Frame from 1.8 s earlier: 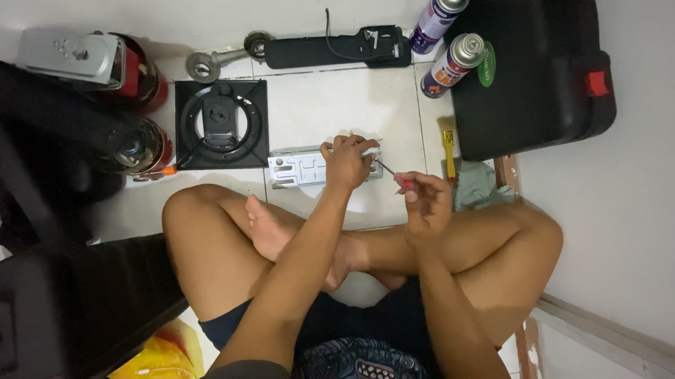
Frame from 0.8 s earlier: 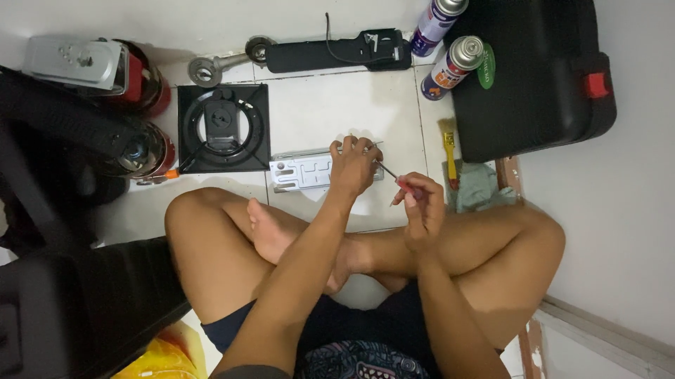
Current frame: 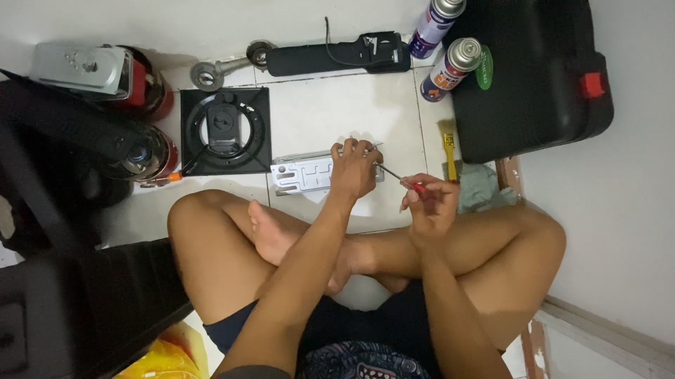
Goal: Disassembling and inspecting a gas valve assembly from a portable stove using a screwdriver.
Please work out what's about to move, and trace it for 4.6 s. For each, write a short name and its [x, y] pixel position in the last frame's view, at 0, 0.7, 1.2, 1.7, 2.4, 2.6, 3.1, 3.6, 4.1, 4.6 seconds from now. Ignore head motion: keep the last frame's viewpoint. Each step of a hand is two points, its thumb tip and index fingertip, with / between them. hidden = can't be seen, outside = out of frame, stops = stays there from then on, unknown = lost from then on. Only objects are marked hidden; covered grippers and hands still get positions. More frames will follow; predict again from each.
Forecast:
right hand: [412, 190]/[429, 187] [421, 193]/[418, 184] [420, 193]/[428, 186] [441, 192]/[433, 178] [421, 194]/[430, 183] [426, 192]/[423, 178] [420, 191]/[420, 176] [435, 190]/[431, 176] [424, 191]/[431, 179] [425, 191]/[433, 182]

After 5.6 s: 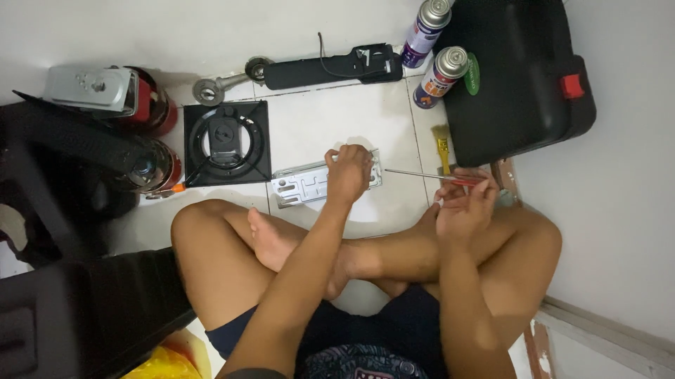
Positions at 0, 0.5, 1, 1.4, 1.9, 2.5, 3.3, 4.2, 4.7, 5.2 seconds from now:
red-handled screwdriver: [443, 177] [442, 182] [428, 183] [429, 182] [439, 187] [423, 163] [421, 169] stops
silver metal mounting plate: [322, 181] [327, 180] [327, 180] [327, 180] [327, 180] [327, 180] [322, 172] [343, 176] [348, 177] [355, 183]
left hand: [369, 163]/[368, 160] [269, 132]/[272, 128] [220, 177]/[210, 162] [211, 177]/[212, 165] [204, 167]/[202, 160] [219, 155]/[217, 152] [353, 185]/[359, 147] [363, 176]/[347, 156] [363, 165]/[348, 150] [366, 157]/[351, 146]
right hand: [491, 183]/[483, 173] [489, 179]/[480, 171] [473, 175]/[462, 168] [473, 175]/[462, 167] [477, 176]/[470, 169] [413, 145]/[426, 143] [382, 181]/[380, 173] [363, 186]/[377, 165] [368, 177]/[373, 155] [368, 174]/[380, 145]

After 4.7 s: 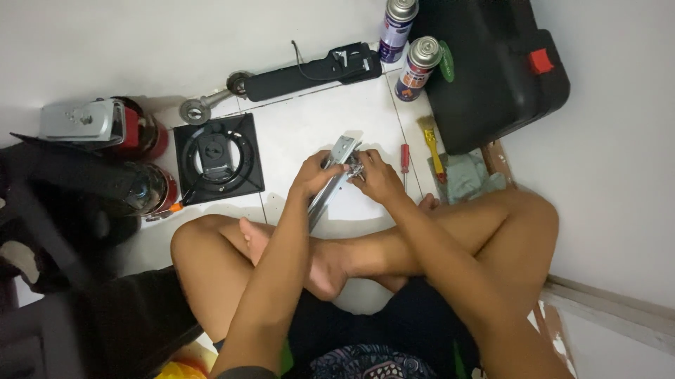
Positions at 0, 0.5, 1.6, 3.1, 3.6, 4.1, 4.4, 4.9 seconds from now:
silver metal mounting plate: [330, 181] [333, 187] [339, 184] [334, 139] stops
metal gas valve assembly: [355, 168] [356, 161] [358, 162] [385, 152] [375, 160] [374, 158] [373, 157] [366, 168]
left hand: [346, 168]/[333, 156] [347, 160]/[334, 151] [344, 155]/[340, 147] [291, 161]/[298, 169] [321, 165]/[315, 175] [316, 166]/[318, 162] [324, 162]/[328, 158] [357, 167]/[353, 164]
right hand: [353, 180]/[357, 158] [351, 176]/[360, 147] [354, 178]/[356, 150] [371, 161]/[386, 145] [363, 173]/[375, 154] [365, 171]/[376, 152] [364, 171]/[375, 152] [371, 181]/[373, 149]

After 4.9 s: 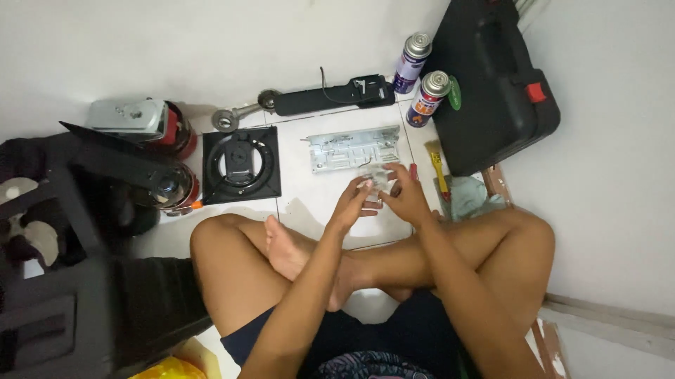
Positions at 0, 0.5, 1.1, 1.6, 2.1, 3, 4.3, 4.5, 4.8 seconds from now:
red-handled screwdriver: [413, 173] [413, 173] [413, 173] [413, 173] [413, 173] [414, 177] [367, 215] [369, 213] [379, 212]
metal gas valve assembly: [378, 183] [355, 220] [341, 245] [342, 261] [350, 259] [335, 133] [337, 152] [336, 150] [341, 150]
left hand: [371, 181]/[365, 179] [343, 211]/[363, 214] [318, 240]/[346, 224] [316, 259]/[344, 234] [327, 256]/[352, 222] [324, 124]/[337, 114] [323, 138]/[344, 129] [316, 134]/[344, 128] [332, 143]/[349, 128]
right hand: [381, 195]/[385, 167] [382, 227]/[385, 221] [382, 249]/[394, 238] [388, 229]/[397, 232] [384, 237]/[391, 244] [409, 180]/[420, 180] [374, 222]/[371, 213] [377, 219]/[373, 210] [384, 216]/[380, 207]

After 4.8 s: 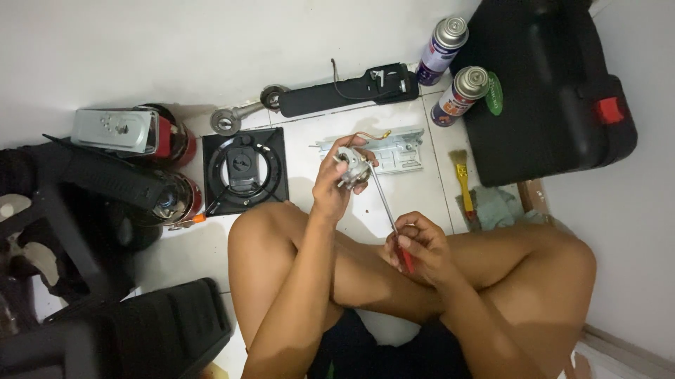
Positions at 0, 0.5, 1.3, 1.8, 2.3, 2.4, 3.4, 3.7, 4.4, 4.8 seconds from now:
metal gas valve assembly: [353, 167] [353, 166] [353, 162] [346, 161] [339, 161] [338, 161] [338, 160] [340, 161] [339, 163] [347, 165]
left hand: [343, 162]/[362, 139] [360, 173]/[362, 137] [350, 168]/[355, 129] [331, 149]/[353, 133] [321, 146]/[345, 137] [319, 145]/[345, 137] [320, 142]/[341, 137] [323, 144]/[342, 140] [321, 141]/[339, 132] [336, 156]/[349, 131]

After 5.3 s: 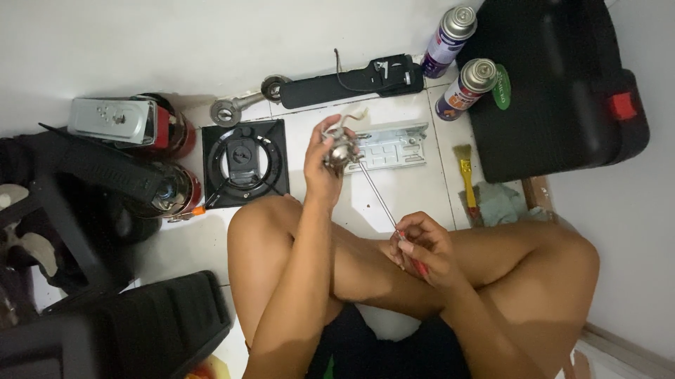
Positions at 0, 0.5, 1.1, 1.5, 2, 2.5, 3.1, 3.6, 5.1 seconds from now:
red-handled screwdriver: [397, 225] [422, 207] [464, 182] [457, 183] [433, 192] [401, 209] [408, 208] [405, 211] [403, 220]
metal gas valve assembly: [340, 152] [379, 159] [434, 189] [421, 192] [400, 182] [371, 155] [367, 155] [372, 159] [354, 143]
left hand: [330, 139]/[338, 115] [391, 168]/[377, 123] [410, 180]/[422, 156] [413, 170]/[423, 184] [398, 163]/[404, 167] [351, 154]/[373, 132] [347, 153]/[369, 132] [348, 157]/[374, 135] [340, 147]/[356, 141]
right hand: [403, 244]/[399, 229] [415, 217]/[411, 209] [457, 196]/[449, 185] [432, 198]/[434, 176] [417, 204]/[425, 180] [395, 234]/[393, 207] [411, 231]/[409, 205] [408, 232]/[407, 208] [406, 233]/[402, 213]

